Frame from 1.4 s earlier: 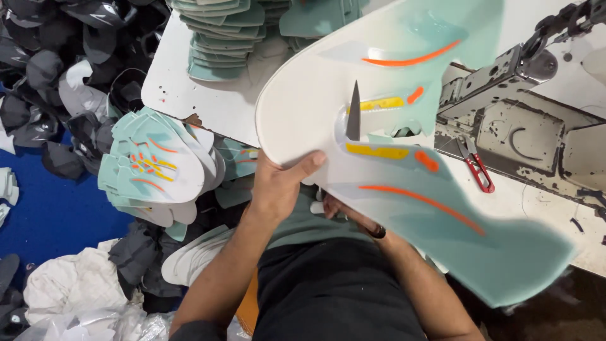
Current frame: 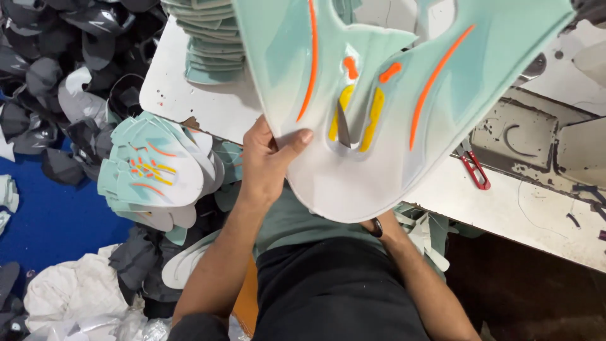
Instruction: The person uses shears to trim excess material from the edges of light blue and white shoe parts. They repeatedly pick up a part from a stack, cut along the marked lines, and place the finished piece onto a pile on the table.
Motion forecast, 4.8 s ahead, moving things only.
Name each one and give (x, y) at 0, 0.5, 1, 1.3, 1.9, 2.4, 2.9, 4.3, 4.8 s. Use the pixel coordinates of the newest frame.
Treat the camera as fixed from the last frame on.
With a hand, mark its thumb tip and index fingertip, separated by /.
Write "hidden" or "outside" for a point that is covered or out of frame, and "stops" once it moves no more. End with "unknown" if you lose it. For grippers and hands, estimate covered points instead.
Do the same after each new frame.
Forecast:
mint and white shoe upper: (369, 99) (343, 92) (359, 122) (361, 128) (366, 166) (342, 168) (340, 158) (163, 164) (163, 164)
mint and white shoe upper: hidden hidden hidden hidden hidden hidden hidden outside (333, 74)
large black-handled shears: (345, 134) (348, 120) (362, 139) (360, 142) (365, 155) (353, 139) (352, 143) (377, 160) (368, 173)
left hand: (311, 135)/(303, 111) (303, 121)/(299, 103) (321, 138)/(319, 119) (318, 139)/(319, 126) (324, 152)/(327, 143) (305, 146)/(309, 130) (296, 151)/(297, 136) outside (306, 126)/(301, 101)
right hand: (340, 208)/(342, 190) (343, 199)/(342, 204) (353, 200)/(360, 176) (357, 198)/(362, 175) (369, 195)/(370, 176) (380, 191)/(378, 169) (368, 190)/(370, 170) (365, 184)/(362, 197) (367, 204)/(349, 189)

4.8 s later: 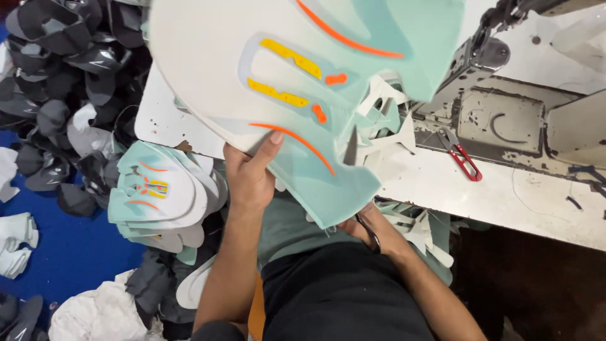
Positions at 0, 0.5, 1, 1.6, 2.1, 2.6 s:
mint and white shoe upper: (298, 85) (310, 96) (322, 109) (343, 124) (341, 126) (336, 122)
large black-handled shears: (354, 175) (352, 155) (357, 170) (361, 171) (357, 174) (352, 166)
left hand: (278, 138)/(272, 114) (292, 146)/(288, 126) (288, 139)/(286, 126) (299, 131)/(299, 122) (300, 138)/(301, 126) (295, 125)/(288, 105)
right hand: (355, 206)/(338, 193) (341, 215)/(343, 199) (351, 199)/(357, 207) (363, 212)/(361, 212) (356, 212)/(353, 212) (348, 202)/(350, 205)

